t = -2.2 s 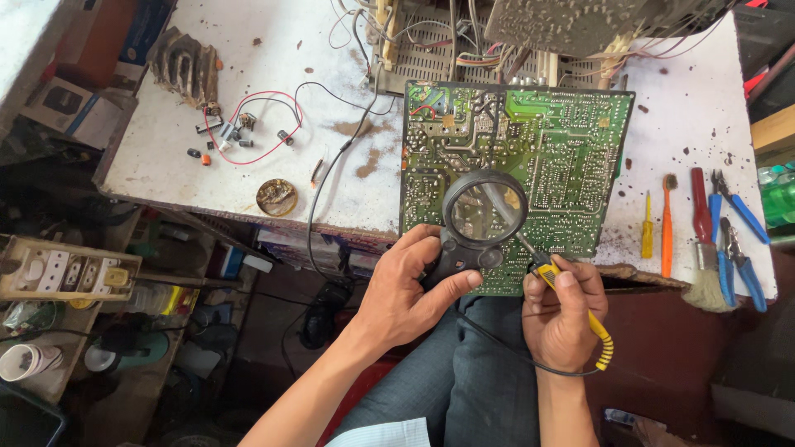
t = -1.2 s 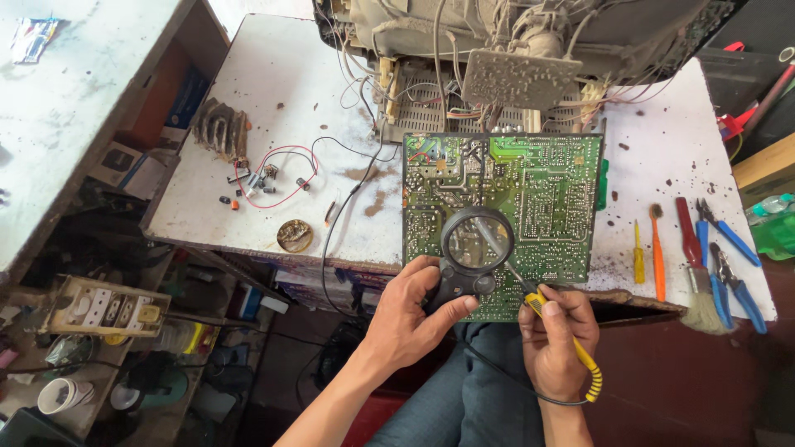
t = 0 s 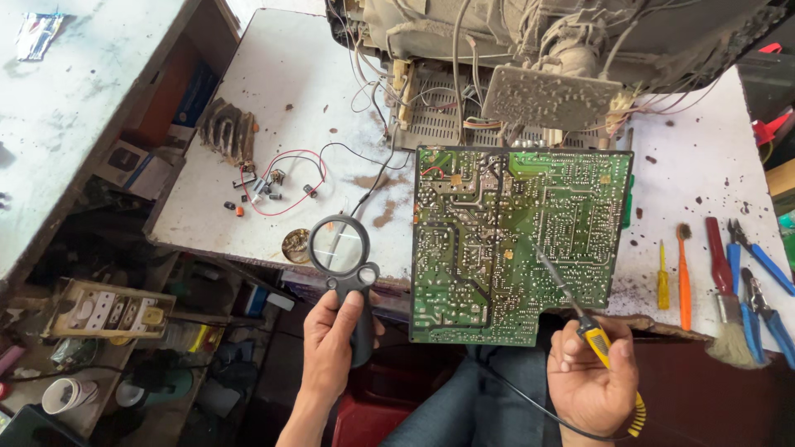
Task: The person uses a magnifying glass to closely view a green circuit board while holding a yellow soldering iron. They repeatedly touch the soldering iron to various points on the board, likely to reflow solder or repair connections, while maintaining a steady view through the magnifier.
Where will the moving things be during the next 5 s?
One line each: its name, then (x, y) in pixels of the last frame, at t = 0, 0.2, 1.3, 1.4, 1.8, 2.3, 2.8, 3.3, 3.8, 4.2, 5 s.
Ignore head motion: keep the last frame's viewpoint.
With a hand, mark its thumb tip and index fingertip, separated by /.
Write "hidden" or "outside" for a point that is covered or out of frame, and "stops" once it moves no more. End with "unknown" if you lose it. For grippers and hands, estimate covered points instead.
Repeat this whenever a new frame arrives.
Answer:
black magnifying glass: (347, 273) (355, 271) (481, 214) (481, 216) (477, 218) (479, 221) (480, 222) (483, 225) (482, 226) (481, 226) (456, 238)
left hand: (354, 295)/(373, 299) (362, 291)/(378, 296) (482, 249)/(434, 257) (481, 250)/(432, 259) (478, 251)/(431, 261) (479, 255)/(433, 264) (479, 256)/(433, 265) (482, 260)/(436, 267) (480, 260)/(434, 268) (480, 260)/(434, 268) (458, 273)/(431, 276)

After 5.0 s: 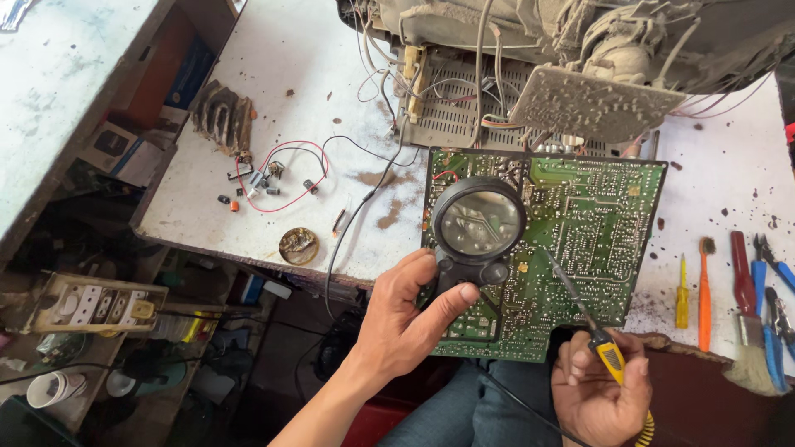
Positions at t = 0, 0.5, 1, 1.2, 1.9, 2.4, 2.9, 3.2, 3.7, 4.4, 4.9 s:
black magnifying glass: (473, 252) (459, 257) (487, 263) (478, 255) (486, 252) (491, 266) stops
yellow soldering iron: (606, 351) (608, 350) (602, 352) (649, 371) (678, 385) (582, 348) (548, 312) stops
left hand: (474, 291)/(444, 291) (462, 296)/(425, 303) (483, 298)/(447, 300) (472, 297)/(472, 285) (492, 290)/(490, 274) (489, 302)/(446, 303) (485, 305)/(438, 308) stops
right hand: (646, 367)/(610, 349) (649, 368)/(610, 350) (639, 369)/(606, 347) (684, 395)/(660, 370) (699, 407)/(697, 385) (581, 362)/(599, 339) (547, 323)/(557, 298) stops

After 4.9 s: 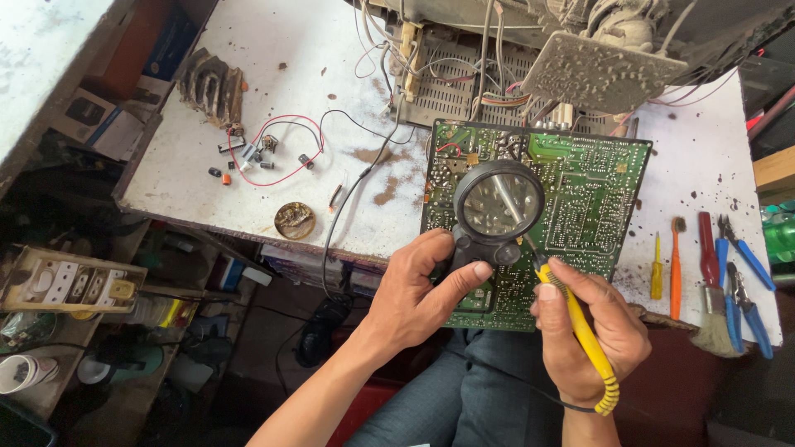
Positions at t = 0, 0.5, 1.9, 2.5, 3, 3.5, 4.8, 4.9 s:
black magnifying glass: (489, 236) (490, 236) (252, 264) (197, 299) (271, 272) (274, 273) (282, 272) (283, 273)
yellow soldering iron: (548, 274) (548, 273) (534, 347) (337, 276) (542, 279) (532, 281) stops
left hand: (486, 270)/(442, 275) (487, 270)/(443, 274) (272, 279)/(286, 288) (211, 309)/(231, 308) (285, 289)/(300, 292) (289, 291)/(305, 292) (296, 289)/(310, 293) (297, 289)/(310, 293)
right hand: (550, 286)/(560, 262) (551, 284)/(561, 262) (550, 353)/(549, 331) (329, 272)/(334, 257) (544, 292)/(556, 267) (535, 291)/(547, 269) stops

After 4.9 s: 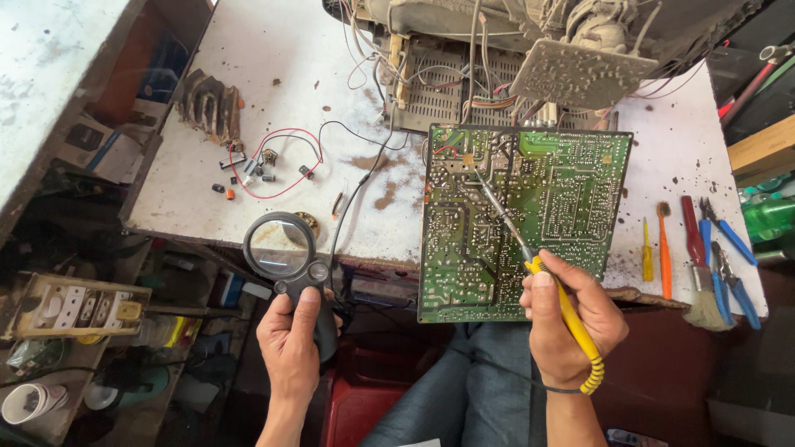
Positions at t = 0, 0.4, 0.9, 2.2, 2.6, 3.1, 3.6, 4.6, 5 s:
black magnifying glass: (294, 278) (291, 279) (326, 267) (363, 265) (371, 272) (375, 278) (378, 275) (564, 201) (562, 199)
yellow soldering iron: (535, 266) (640, 307) (654, 342) (600, 342) (594, 337) (596, 342) (597, 341) (727, 285) (711, 266)
left hand: (309, 292)/(322, 296) (304, 293)/(315, 294) (338, 284)/(348, 284) (371, 285)/(385, 298) (382, 292)/(390, 304) (386, 295)/(393, 306) (388, 295)/(395, 306) (567, 233)/(511, 234) (565, 231)/(509, 233)
right hand: (541, 275)/(546, 253) (669, 317)/(652, 298) (676, 355)/(661, 338) (611, 356)/(619, 335) (622, 339)/(596, 326) (623, 340)/(595, 331) (624, 341)/(598, 332) (664, 283)/(684, 292) (652, 264)/(671, 268)

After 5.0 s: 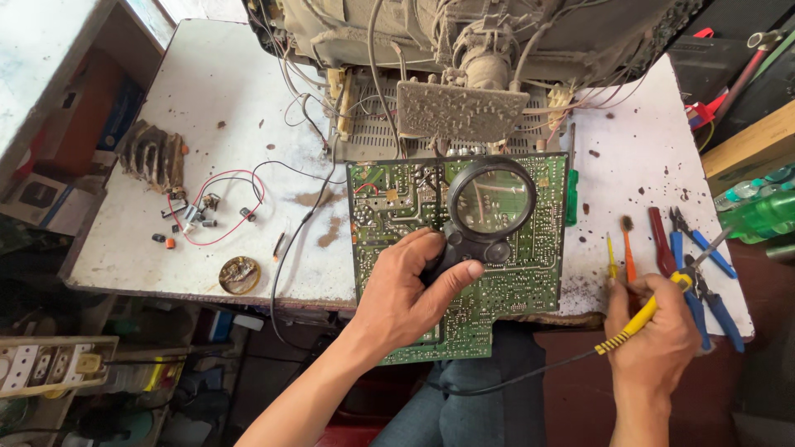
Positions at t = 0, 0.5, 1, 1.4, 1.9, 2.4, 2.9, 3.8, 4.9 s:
black magnifying glass: (478, 232) (477, 234) (488, 235) (498, 238) (496, 251) (487, 260) (481, 262) (467, 275) (448, 294)
yellow soldering iron: (679, 282) (706, 287) (683, 283) (685, 289) (723, 318) (692, 346) (655, 363) (649, 374) (632, 372)
small yellow screwdriver: (611, 263) (639, 265) (614, 266) (611, 265) stops
left hand: (480, 269)/(430, 272) (478, 272)/(426, 277) (486, 272)/(436, 280) (497, 275)/(443, 281) (496, 287)/(443, 293) (487, 296)/(436, 302) (480, 297)/(428, 303) (467, 312)/(412, 319) (449, 330)/(398, 337)
right hand: (617, 282)/(637, 286) (635, 285)/(658, 289) (615, 280)/(634, 284) (617, 280)/(636, 288) (658, 307)/(669, 320) (697, 388)/(714, 339) (685, 385)/(660, 365) (675, 398)/(658, 376) (662, 395)/(643, 375)

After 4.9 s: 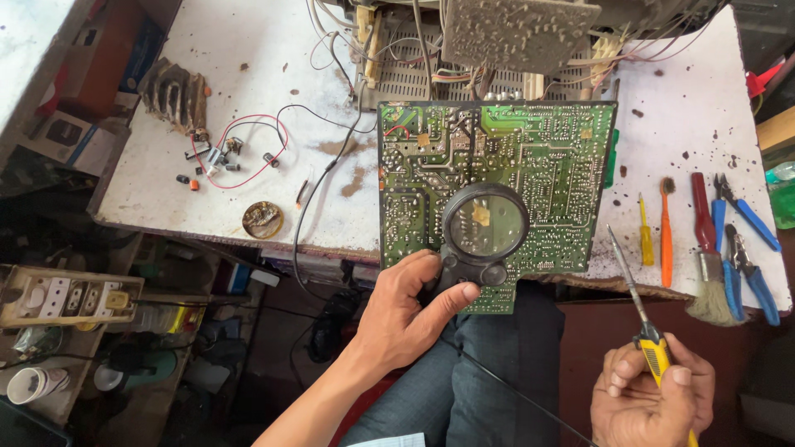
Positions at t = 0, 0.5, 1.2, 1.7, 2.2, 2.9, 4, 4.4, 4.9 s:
black magnifying glass: (476, 255) (470, 256) (455, 262) (448, 265) (445, 266) (445, 265) (222, 223) (221, 225) (233, 227)
yellow soldering iron: (653, 349) (633, 346) (582, 344) (573, 340) (570, 341) (573, 342) (403, 277) (327, 248) (303, 235)
small yellow screwdriver: (645, 232) (645, 232) (645, 232) (645, 232) (645, 232) (645, 232) (394, 255) (288, 264) (275, 243)
left hand: (476, 289)/(421, 294) (469, 294)/(418, 298) (453, 298)/(405, 303) (445, 298)/(402, 304) (442, 299)/(395, 306) (441, 300)/(400, 304) (293, 240)/(262, 233) (275, 245)/(243, 225) (275, 247)/(243, 226)
right hand: (682, 373)/(664, 353) (657, 370)/(644, 350) (617, 368)/(594, 339) (607, 347)/(568, 334) (602, 347)/(565, 331) (607, 354)/(578, 328) (555, 317)/(573, 307) (306, 271)/(300, 262) (291, 258)/(278, 246)

